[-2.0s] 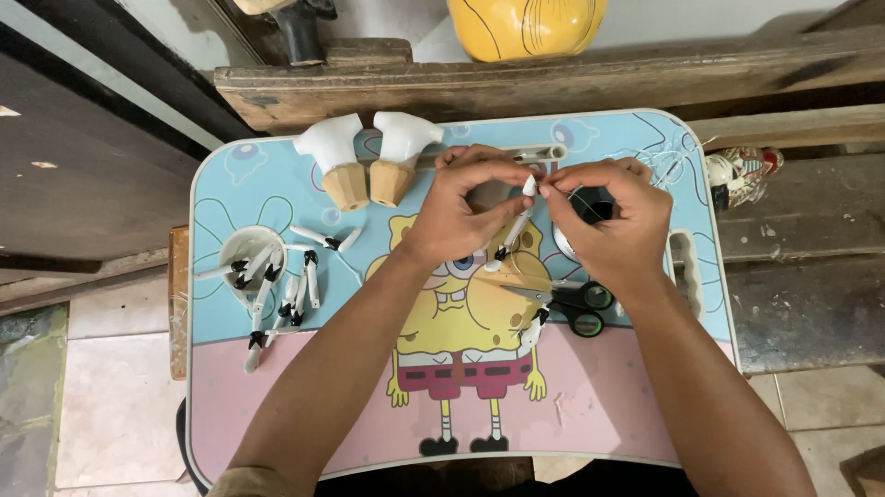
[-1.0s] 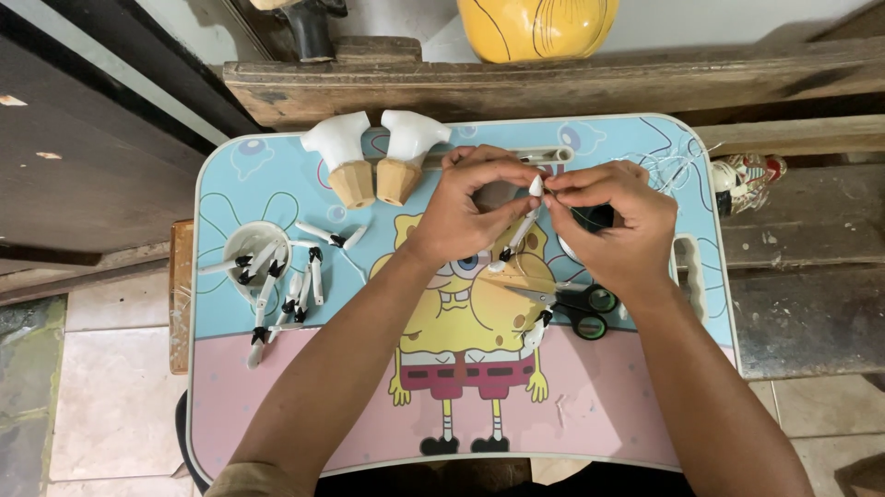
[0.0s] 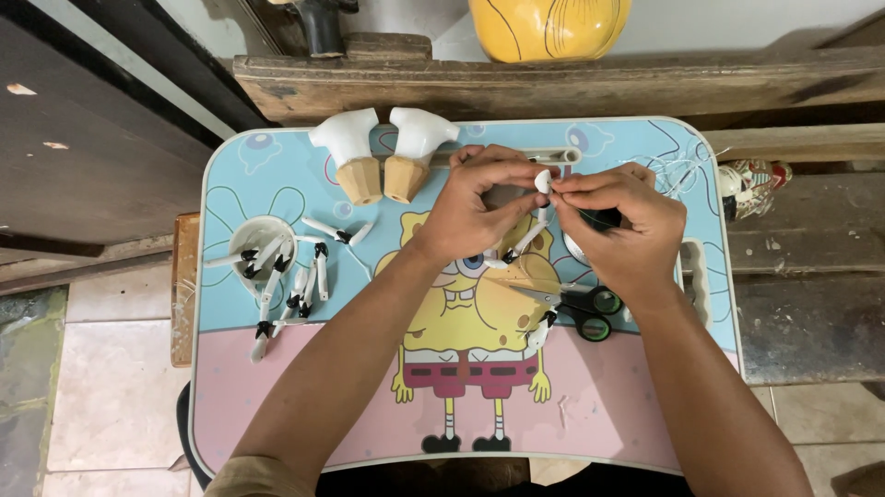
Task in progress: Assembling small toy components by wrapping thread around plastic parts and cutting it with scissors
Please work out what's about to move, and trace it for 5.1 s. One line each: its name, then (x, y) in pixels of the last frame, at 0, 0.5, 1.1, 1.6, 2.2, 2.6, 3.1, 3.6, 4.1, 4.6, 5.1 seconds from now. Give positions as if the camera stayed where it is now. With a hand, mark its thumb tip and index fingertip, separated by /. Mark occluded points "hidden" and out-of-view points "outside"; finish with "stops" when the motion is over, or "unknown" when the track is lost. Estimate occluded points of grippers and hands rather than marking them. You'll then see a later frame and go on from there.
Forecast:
right hand: (551, 189)/(559, 204) (549, 190)/(559, 200) (569, 185)/(570, 185) (558, 194)/(574, 164) (564, 188)/(562, 184) (576, 183)/(570, 181) (575, 185)/(573, 182) (567, 186)/(568, 184) (565, 186)/(569, 181) (565, 188)/(567, 184) (562, 187)/(561, 180)

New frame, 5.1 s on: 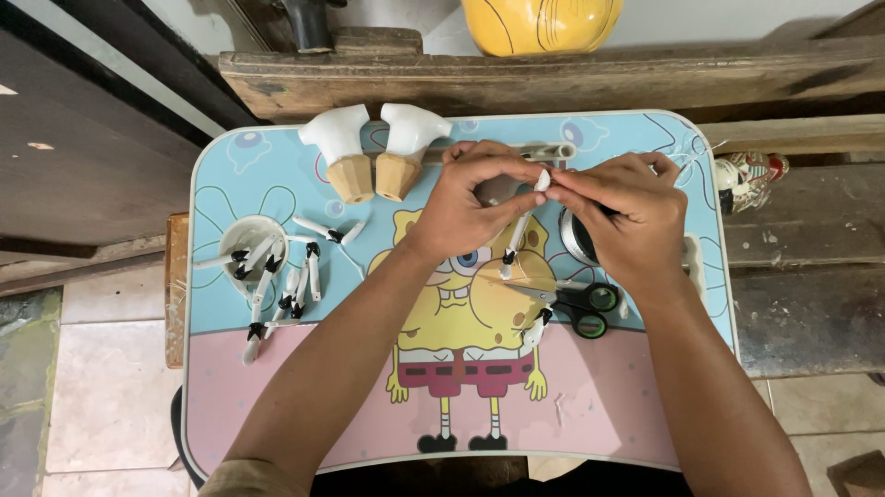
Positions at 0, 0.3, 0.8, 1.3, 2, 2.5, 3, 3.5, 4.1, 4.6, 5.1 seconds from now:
left hand: (547, 196)/(547, 164) (546, 197)/(545, 171) (540, 207)/(542, 181) (535, 188)/(538, 174) (539, 187)/(538, 176) (542, 185)/(540, 176) (545, 184)/(543, 176) (546, 185)/(541, 174) (535, 173)/(534, 164) (551, 192)/(552, 166) (537, 182)/(533, 170)
right hand: (556, 183)/(556, 176) (548, 191)/(555, 171) (543, 196)/(549, 174) (540, 195)/(551, 177) (543, 190)/(551, 170) (554, 187)/(553, 168) (559, 183)/(554, 177) (561, 181)/(556, 179) (565, 180)/(562, 176) (559, 184)/(555, 180) (567, 181)/(560, 178)

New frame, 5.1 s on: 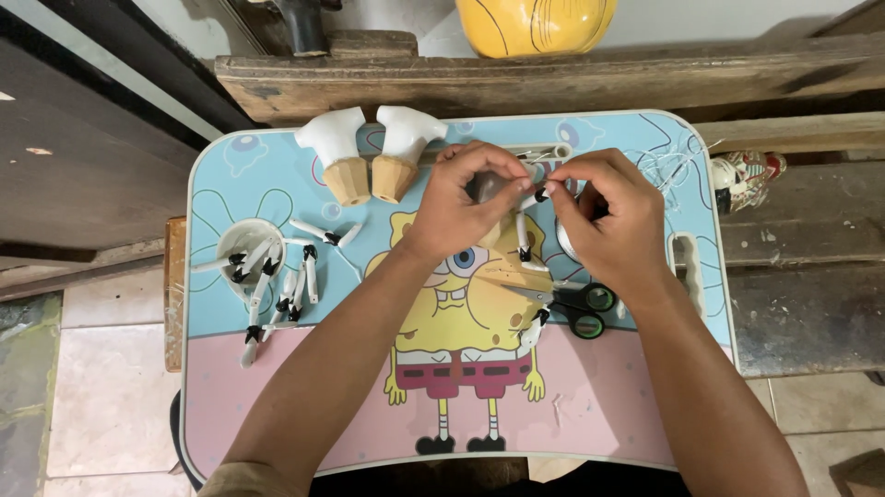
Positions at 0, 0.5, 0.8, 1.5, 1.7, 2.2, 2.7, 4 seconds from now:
left hand: (531, 183)/(527, 171) (522, 184)/(533, 153) (533, 186)/(533, 171) (538, 184)/(534, 172) (536, 186)/(534, 174) (538, 193)/(537, 178) (533, 180)/(540, 169) (528, 179)/(533, 166)

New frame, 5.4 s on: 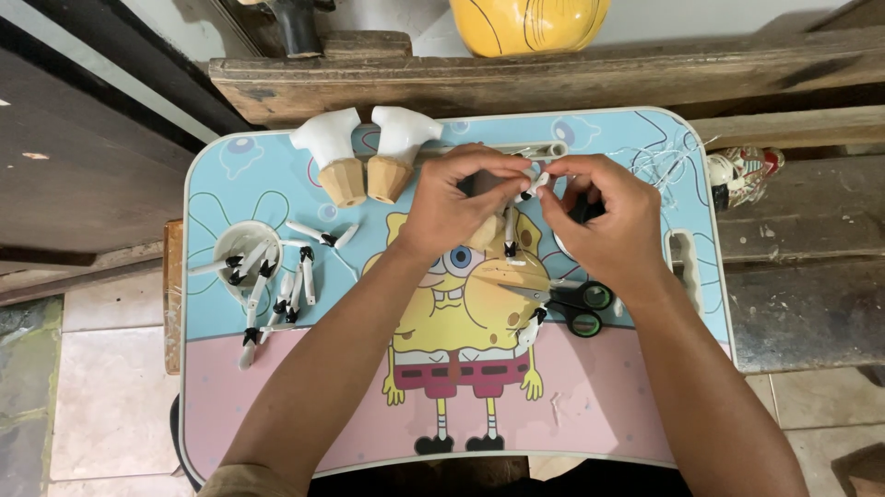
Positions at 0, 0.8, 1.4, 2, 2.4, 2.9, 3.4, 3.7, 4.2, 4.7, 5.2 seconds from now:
left hand: (531, 184)/(530, 163) (520, 182)/(521, 166) (516, 174)/(521, 162) (517, 171)/(524, 153) (524, 178)/(524, 160) (528, 181)/(525, 154) (528, 177)/(523, 155) stops
right hand: (541, 189)/(547, 172) (542, 188)/(546, 178) (539, 188)/(546, 175) (542, 188)/(546, 175) (542, 188)/(547, 175) (541, 186)/(545, 174) (555, 184)/(546, 167) (558, 183)/(545, 163) (560, 182)/(552, 162) (559, 178)/(556, 152) (560, 173)/(561, 155)

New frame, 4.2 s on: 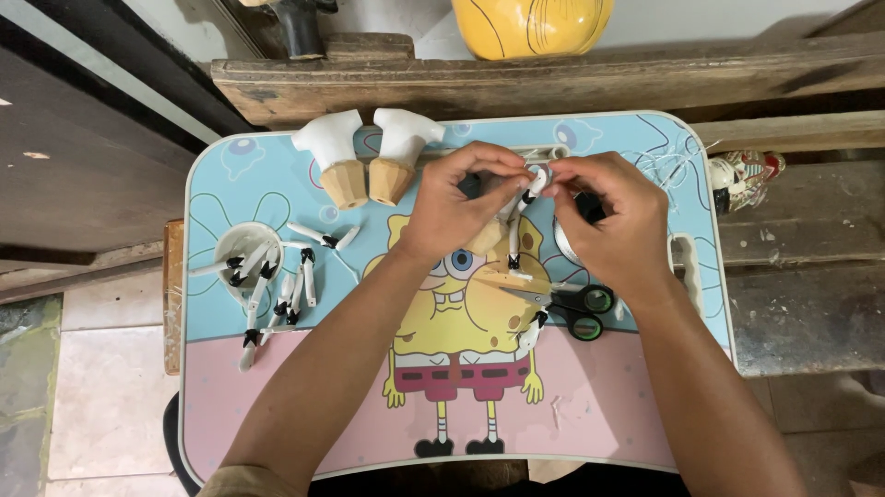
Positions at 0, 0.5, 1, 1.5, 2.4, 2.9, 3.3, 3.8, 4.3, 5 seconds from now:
left hand: (529, 180)/(524, 160) (528, 174)/(523, 154) (530, 176)/(525, 152) (531, 176)/(528, 153) (525, 177)/(526, 157) (523, 173)/(524, 158) (514, 164)/(509, 158) (519, 176)/(513, 164) (531, 182)/(520, 164) (540, 185)/(532, 164)
right hand: (562, 186)/(554, 166) (561, 182)/(558, 156) (562, 177)/(563, 159) (559, 180)/(560, 172) (542, 191)/(554, 185) (548, 187)/(552, 182) (555, 185)/(559, 187) (529, 199)/(538, 167) (537, 192)/(541, 180) (545, 185)/(543, 181)

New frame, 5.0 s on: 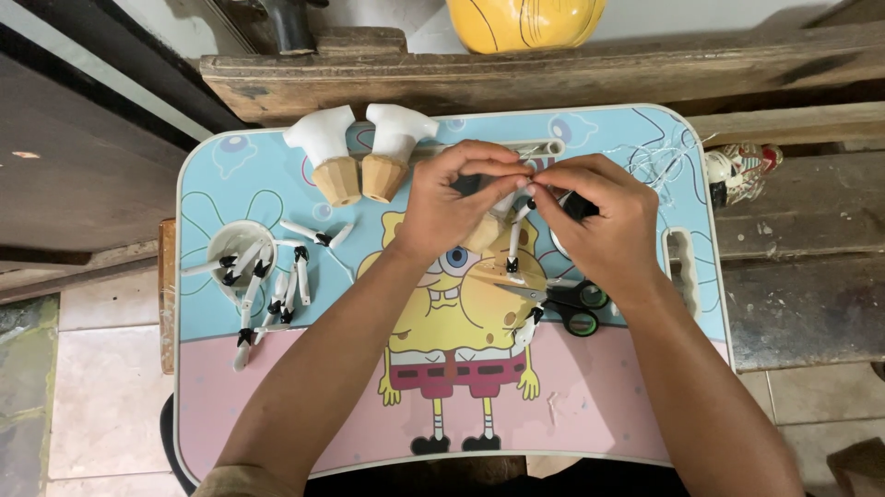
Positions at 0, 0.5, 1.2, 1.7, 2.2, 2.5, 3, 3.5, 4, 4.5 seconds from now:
white toy torso with tan base: (496, 200) (496, 200) (496, 200) (496, 200) (496, 200) (499, 196) (480, 187) (482, 191) stops
left hand: (534, 180)/(525, 159) (530, 182)/(521, 158) (523, 180)/(522, 164) (526, 181)/(519, 165) (510, 199)/(528, 152) (515, 217)/(538, 159) (479, 198)/(511, 146) (484, 199)/(509, 153) stops
right hand: (538, 180)/(537, 176) (536, 182)/(537, 178) (544, 181)/(540, 176) (538, 178)/(538, 174) (550, 179)/(546, 176) (553, 174)/(547, 176) (558, 174)/(552, 174) (555, 177)/(548, 177) stops

